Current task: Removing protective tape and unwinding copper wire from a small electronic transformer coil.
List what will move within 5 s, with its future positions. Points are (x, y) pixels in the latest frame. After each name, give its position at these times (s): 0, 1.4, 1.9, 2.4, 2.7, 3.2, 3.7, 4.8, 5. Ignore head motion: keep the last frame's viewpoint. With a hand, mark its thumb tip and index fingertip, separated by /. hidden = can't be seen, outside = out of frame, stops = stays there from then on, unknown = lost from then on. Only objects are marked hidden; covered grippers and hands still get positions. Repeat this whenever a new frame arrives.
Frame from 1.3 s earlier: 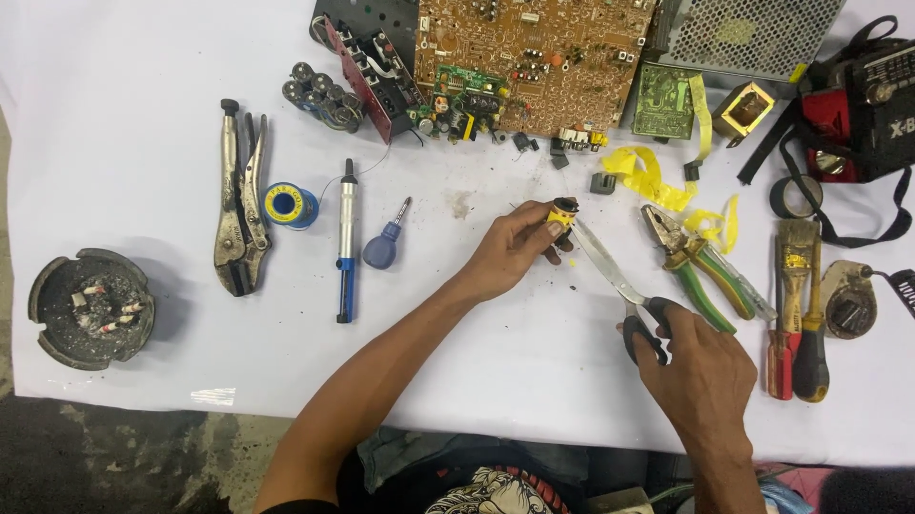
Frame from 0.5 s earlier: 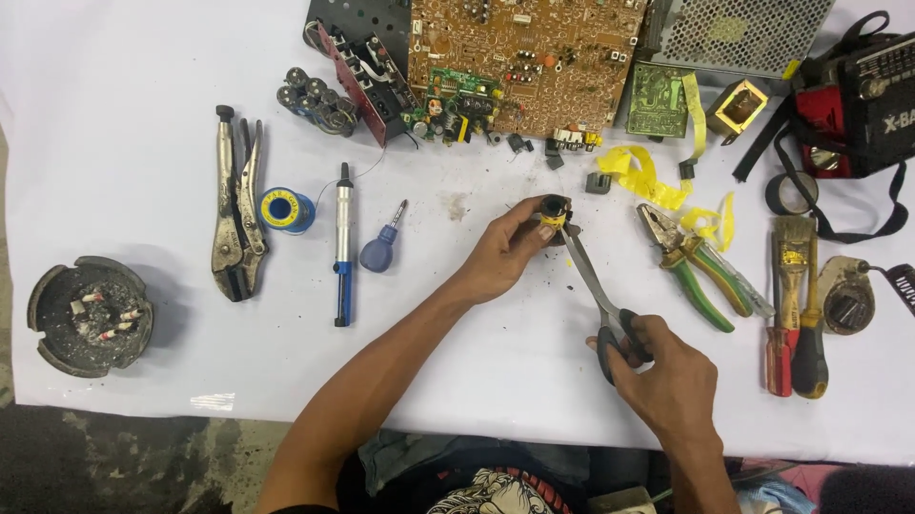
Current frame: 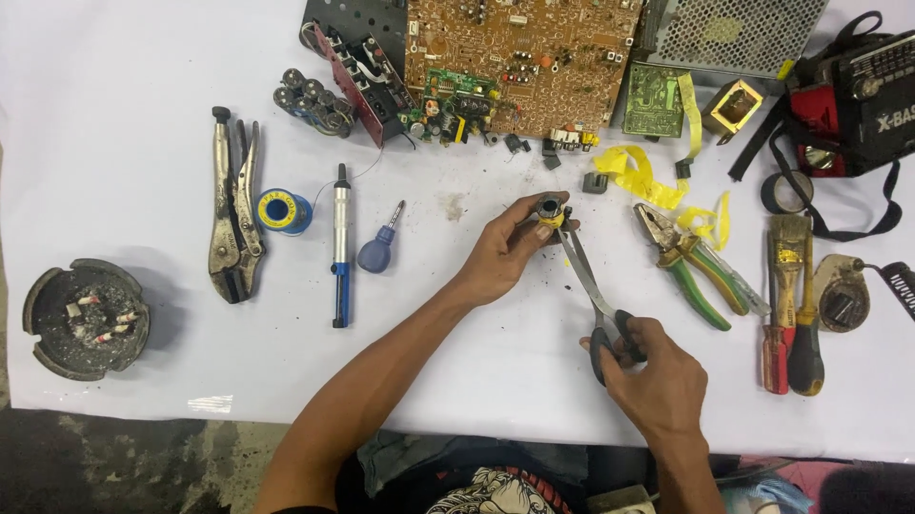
small yellow-taped transformer coil: (552, 214) (539, 229) (543, 237) (565, 206) (548, 205) (542, 209) (539, 206) (549, 198) (548, 201)
black-handled scissors: (599, 304) (614, 295) (600, 190) (646, 169) (630, 174) (619, 197) (615, 188) (627, 178) (630, 180)
left hand: (549, 227)/(564, 195) (530, 215)/(574, 227) (538, 217)/(561, 238) (557, 240)/(539, 174) (544, 224)/(539, 180) (535, 214)/(543, 180) (536, 211)/(539, 177) (534, 207)/(523, 160) (543, 214)/(540, 168)
right hand: (595, 348)/(625, 328) (607, 335)/(641, 316) (560, 249)/(589, 204) (577, 211)/(600, 185) (557, 217)/(576, 197) (536, 227)/(557, 210) (540, 220)/(557, 214) (558, 218)/(593, 194) (558, 219)/(593, 193)

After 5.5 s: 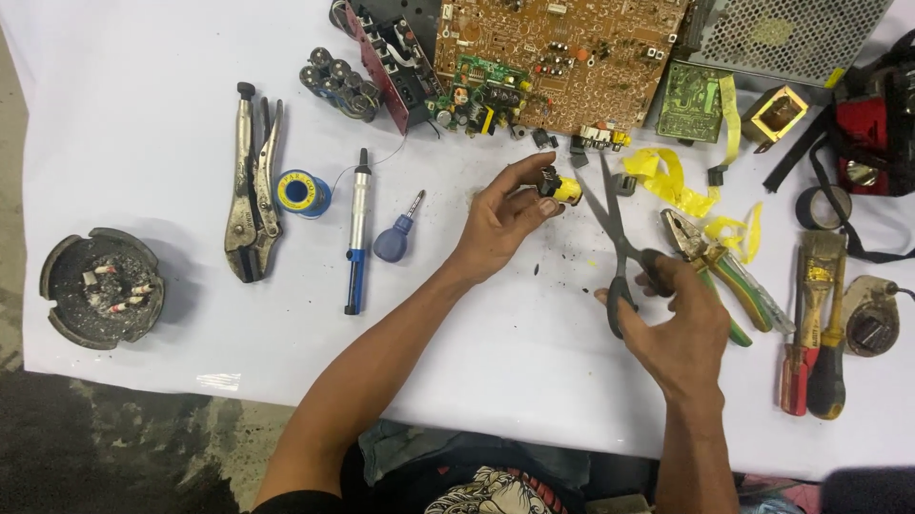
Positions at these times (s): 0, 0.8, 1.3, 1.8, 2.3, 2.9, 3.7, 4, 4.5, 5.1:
small yellow-taped transformer coil: (562, 187) (568, 202) (572, 208) (574, 216) (573, 217) (574, 217) (549, 189) (557, 193) (560, 194) (452, 137)
black-handled scissors: (620, 244) (657, 272) (666, 277) (675, 282) (673, 282) (675, 280) (604, 318) (596, 310) (683, 292) (822, 69)
left hand: (551, 204)/(550, 158) (560, 217)/(567, 174) (564, 223)/(572, 184) (568, 229)/(575, 189) (566, 228)/(577, 189) (568, 228)/(578, 189) (544, 205)/(538, 163) (551, 210)/(544, 174) (554, 210)/(549, 176) (454, 154)/(432, 124)
right hand: (604, 293)/(648, 267) (665, 311)/(710, 287) (684, 316)/(720, 298) (690, 318)/(730, 303) (691, 321)/(727, 305) (694, 324)/(736, 303) (602, 363)/(579, 352) (601, 355)/(580, 356) (681, 345)/(646, 319) (830, 77)/(800, 21)

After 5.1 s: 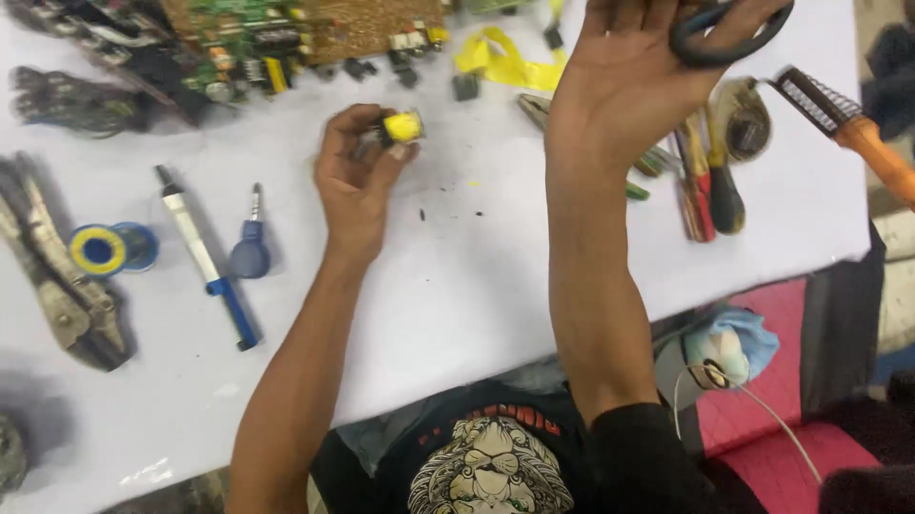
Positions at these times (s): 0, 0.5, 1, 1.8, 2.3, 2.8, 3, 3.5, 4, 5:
small yellow-taped transformer coil: (400, 127) (495, 165) (490, 162) (485, 160) (497, 169) (522, 174) (519, 180) (514, 178) stops
black-handled scissors: (722, 26) (536, 200) (563, 197) (580, 192) (580, 162) stops
left hand: (405, 145)/(378, 117) (496, 181)/(482, 147) (487, 178)/(476, 150) (490, 178)/(460, 144) (496, 183)/(482, 156) (514, 199)/(510, 178) (517, 196)/(516, 159) (516, 197)/(515, 159) (515, 198)/(511, 162) (510, 199)/(505, 162)
right hand: (746, 35)/outside (553, 227)/(588, 199) (598, 233)/(617, 199) (593, 234)/(620, 224) (508, 189)/(517, 158) (533, 179)/(522, 153) (528, 192)/(547, 159) (527, 187)/(532, 175) (522, 189)/(528, 180) (520, 189)/(525, 182)

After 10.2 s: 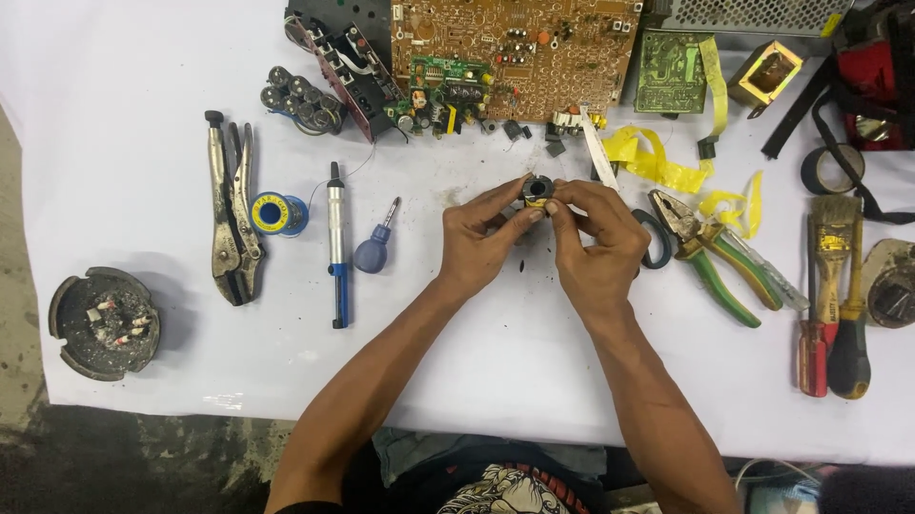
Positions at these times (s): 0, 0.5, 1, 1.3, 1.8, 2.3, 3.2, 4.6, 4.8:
right hand: (554, 199)/(555, 194) (554, 198)/(554, 190) (552, 198)/(556, 192) (555, 198)/(556, 195) (551, 200)/(554, 185) (552, 199)/(557, 191) (561, 203)/(561, 194) (566, 203)/(575, 207) (574, 204)/(576, 203)

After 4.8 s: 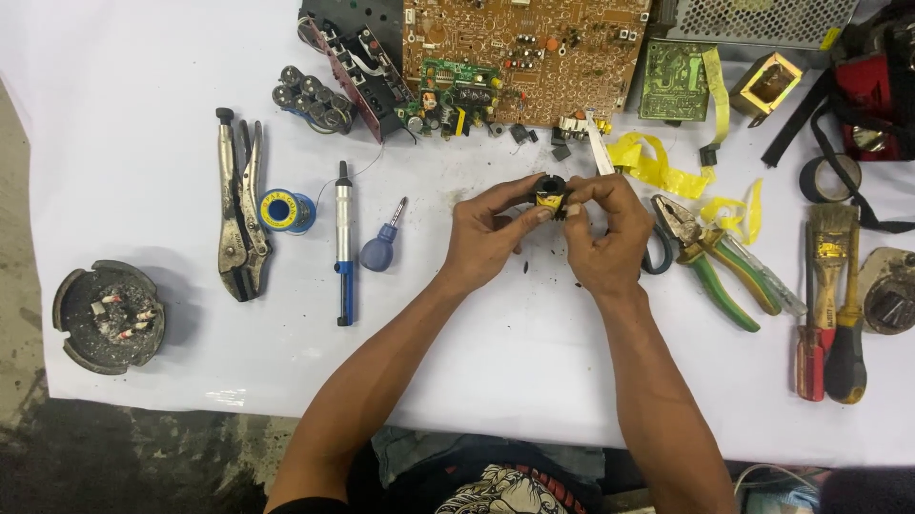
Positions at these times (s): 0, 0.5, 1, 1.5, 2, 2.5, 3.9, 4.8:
left hand: (548, 213)/(540, 177) (546, 211)/(537, 175) (550, 212)/(538, 176) (548, 213)/(536, 181) (547, 212)/(535, 180) (549, 214)/(536, 183) (552, 226)/(540, 177) (555, 232)/(545, 184)
right hand: (577, 205)/(579, 204) (562, 197)/(564, 191) (557, 198)/(560, 194) (561, 197)/(559, 199) (564, 199)/(562, 205) (565, 199)/(563, 206) (566, 200)/(570, 201) (570, 205)/(575, 209)

